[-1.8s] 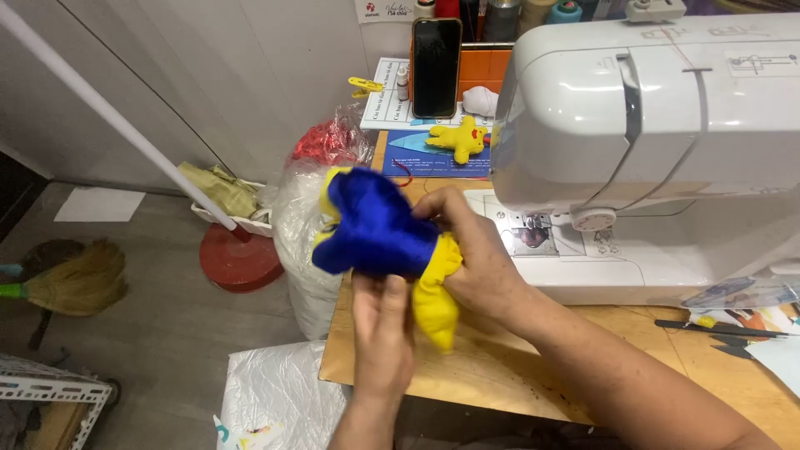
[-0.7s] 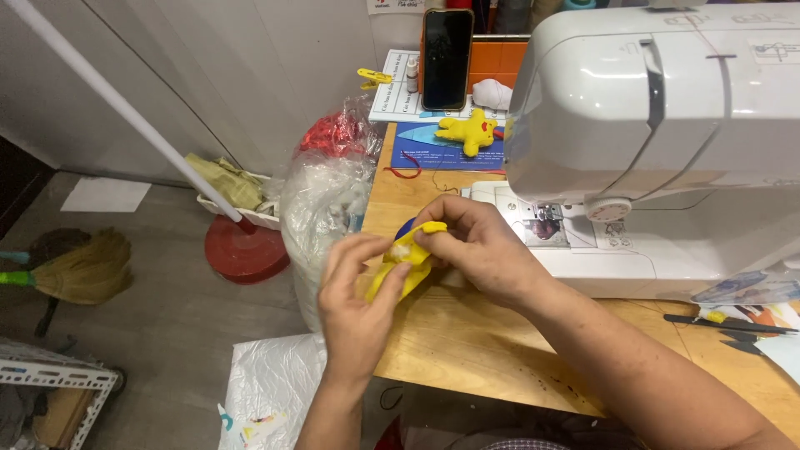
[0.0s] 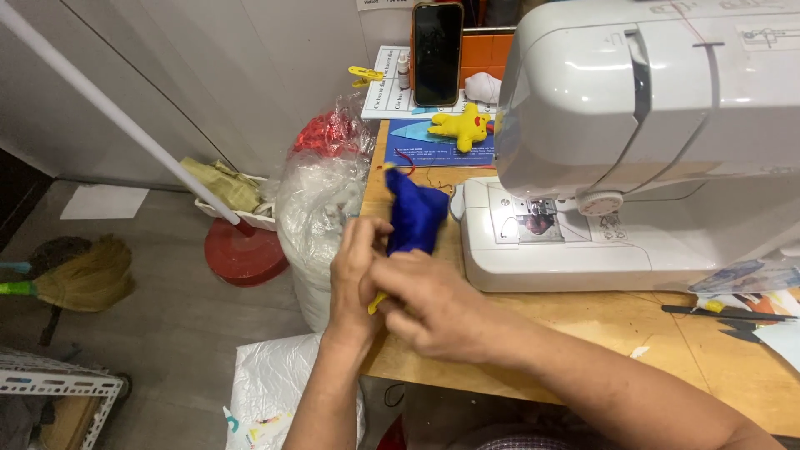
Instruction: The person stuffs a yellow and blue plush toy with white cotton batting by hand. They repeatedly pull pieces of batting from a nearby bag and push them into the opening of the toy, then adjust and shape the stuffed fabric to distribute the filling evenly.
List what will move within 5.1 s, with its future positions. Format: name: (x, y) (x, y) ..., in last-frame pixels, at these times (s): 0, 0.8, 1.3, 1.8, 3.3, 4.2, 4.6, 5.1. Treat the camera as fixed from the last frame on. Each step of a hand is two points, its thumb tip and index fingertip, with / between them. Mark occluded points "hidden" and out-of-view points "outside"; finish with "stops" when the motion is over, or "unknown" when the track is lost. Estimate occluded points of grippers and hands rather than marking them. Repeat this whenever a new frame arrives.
blue and yellow plush fish: (412, 225) (372, 258) (362, 281) (374, 278) (352, 252) (370, 218) (374, 223) (359, 270)
left hand: (395, 276)/(386, 235) (353, 259)/(354, 263) (390, 260)/(394, 251) (390, 313)/(359, 274) (351, 262)/(356, 261) (388, 237)/(383, 233) (417, 253)/(407, 259) (341, 224)/(347, 218)
right hand: (387, 305)/(369, 297) (379, 339)/(372, 335) (354, 316)/(350, 272) (364, 238)/(380, 210) (350, 279)/(360, 257) (394, 239)/(390, 222) (435, 246)/(428, 234) (384, 304)/(370, 304)

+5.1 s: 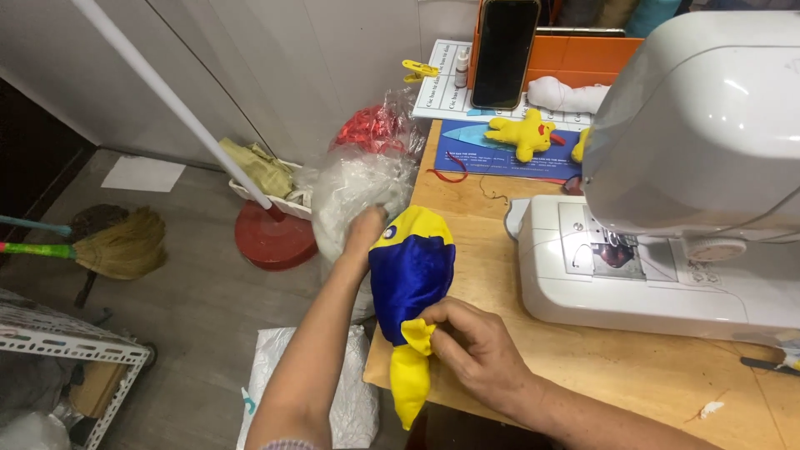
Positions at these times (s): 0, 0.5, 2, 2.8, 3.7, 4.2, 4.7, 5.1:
blue and yellow plush fish: (410, 290) (412, 267) (408, 274) (423, 317) (415, 300) (407, 287) (408, 281) (413, 290)
clump of white cotton batting: hidden hidden (311, 182) (350, 211) hidden hidden hidden (390, 209)
left hand: (379, 226)/(385, 220) (398, 209)/(391, 184) (294, 179)/(306, 160) (348, 215)/(340, 199) (367, 199)/(367, 203) (390, 232)/(389, 217) (394, 207)/(393, 206) (395, 218)/(400, 200)
right hand: (435, 331)/(420, 329) (435, 306)/(428, 305) (438, 307)/(429, 305) (471, 335)/(464, 328) (454, 348)/(451, 350) (444, 338)/(450, 341) (443, 339)/(455, 337) (449, 342)/(451, 343)

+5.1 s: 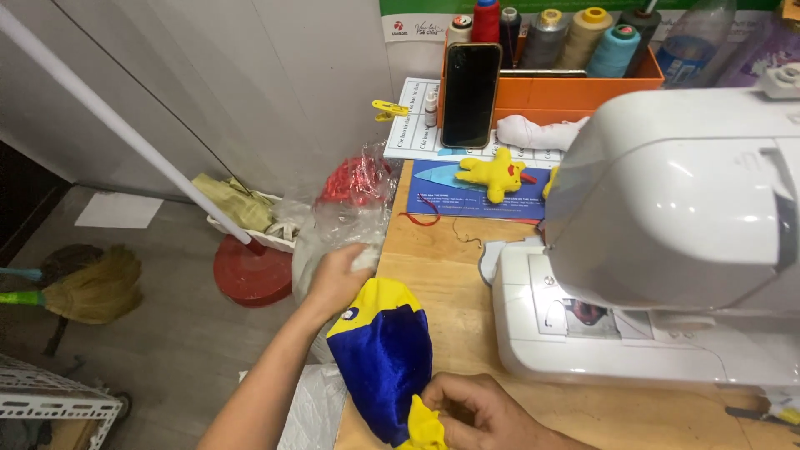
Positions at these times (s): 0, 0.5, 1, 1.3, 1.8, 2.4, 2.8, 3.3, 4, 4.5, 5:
blue and yellow plush fish: (385, 360) (397, 378) outside (482, 444) (488, 360) (463, 342) (452, 336) (445, 318) (435, 315) (409, 282) (433, 283)
clump of white cotton batting: (365, 257) (325, 243) (211, 332) outside (413, 395) outside outside outside (490, 437) (464, 373) (477, 397)
left hand: (370, 267)/(375, 247) (295, 218)/(276, 188) (219, 360)/(236, 280) outside/(357, 392) (456, 405)/(416, 356) (491, 436)/(473, 409) (481, 402)/(457, 395) (464, 436)/(482, 377) (494, 374)/(443, 348) (469, 318)/(435, 326) (465, 379)/(469, 351)
right hand: (425, 419)/(427, 420) (453, 407)/(449, 402) (505, 341)/(515, 327) (495, 390)/(482, 374) (497, 352)/(490, 348) (470, 401)/(486, 398) (487, 395)/(489, 396) (505, 373)/(492, 370) (497, 369)/(489, 368) (485, 351)/(477, 351) (491, 337)/(490, 334)

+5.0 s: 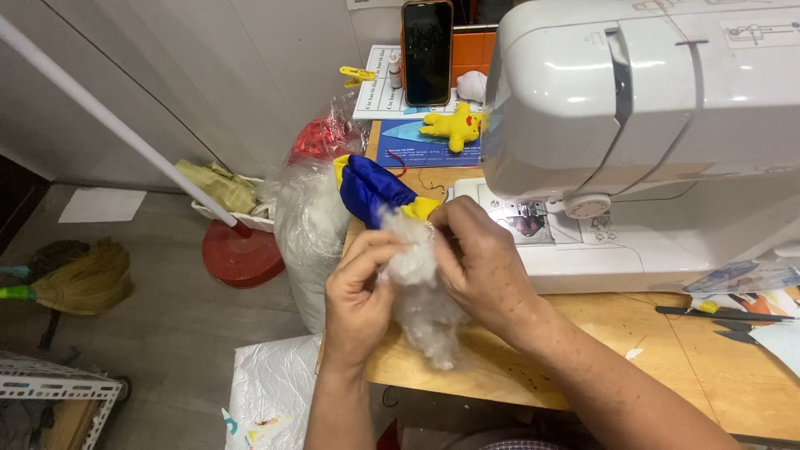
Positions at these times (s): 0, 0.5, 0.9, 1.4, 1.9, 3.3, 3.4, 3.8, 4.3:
blue and yellow plush fish: (378, 190) (366, 207) (364, 206) (364, 200) (378, 209) (379, 206) (380, 190) (374, 185) (360, 189)
clump of white cotton batting: (419, 281) (424, 318) (427, 316) (434, 313) (413, 320) (409, 310) (404, 302) (404, 302) (392, 319)
left hand: (409, 268)/(410, 244) (422, 260)/(405, 259) (414, 257)/(403, 253) (412, 280)/(412, 261) (362, 258)/(355, 246) (388, 225)/(371, 221) (387, 209)/(373, 207) (398, 251)/(338, 206) (380, 249)/(383, 235)
right hand: (431, 234)/(431, 233) (422, 249)/(415, 251) (422, 247)/(419, 252) (433, 237)/(428, 241) (439, 225)/(440, 227) (399, 206)/(393, 198) (396, 196)/(390, 192) (402, 194)/(402, 193) (386, 207)/(391, 207)

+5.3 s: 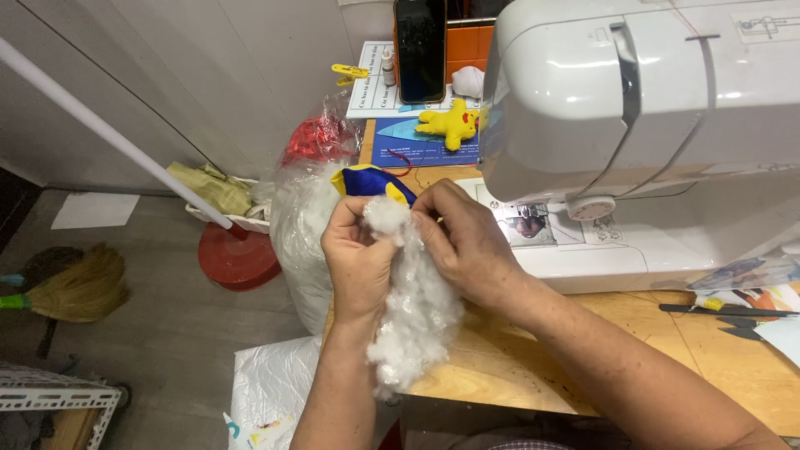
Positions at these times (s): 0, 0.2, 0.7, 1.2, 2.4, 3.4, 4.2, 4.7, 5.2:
blue and yellow plush fish: (374, 184) (376, 185) (376, 183) (376, 187) (388, 176) (382, 182) (378, 188) (370, 182) (367, 182)
clump of white cotton batting: (410, 297) (410, 299) (404, 300) (409, 300) (409, 293) (411, 279) (408, 282) (410, 277) (412, 272)
left hand: (418, 221)/(387, 214) (416, 222)/(382, 214) (388, 234)/(384, 213) (408, 227)/(396, 221) (408, 239)/(392, 186) (432, 347)/(376, 219) (411, 251)/(394, 217) (406, 220)/(376, 225) (402, 221)/(375, 217)
right hand: (416, 213)/(417, 220) (406, 223)/(410, 229) (412, 221)/(416, 221) (411, 219)/(415, 223) (419, 212)/(424, 215) (420, 204)/(433, 214) (415, 214)/(417, 221) (410, 225)/(410, 227) (423, 213)/(418, 216)

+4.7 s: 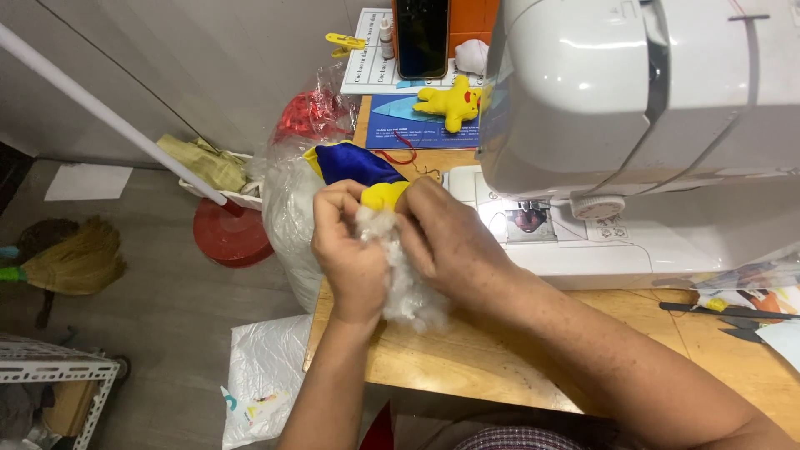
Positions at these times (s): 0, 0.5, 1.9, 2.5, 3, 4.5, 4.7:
clump of white cotton batting: (400, 273) (402, 267) (373, 248) (389, 249) (400, 241) (403, 243) (408, 261)
left hand: (397, 212)/(364, 217) (393, 213)/(364, 207) (328, 259)/(360, 215) (398, 235)/(372, 192) (410, 205)/(384, 204) (400, 215)/(393, 204) (396, 221)/(382, 219)
right hand: (401, 218)/(402, 219) (415, 206)/(410, 209) (413, 206)/(412, 209) (418, 209)/(410, 209) (421, 208)/(410, 208) (432, 216)/(421, 202) (429, 222)/(420, 217)

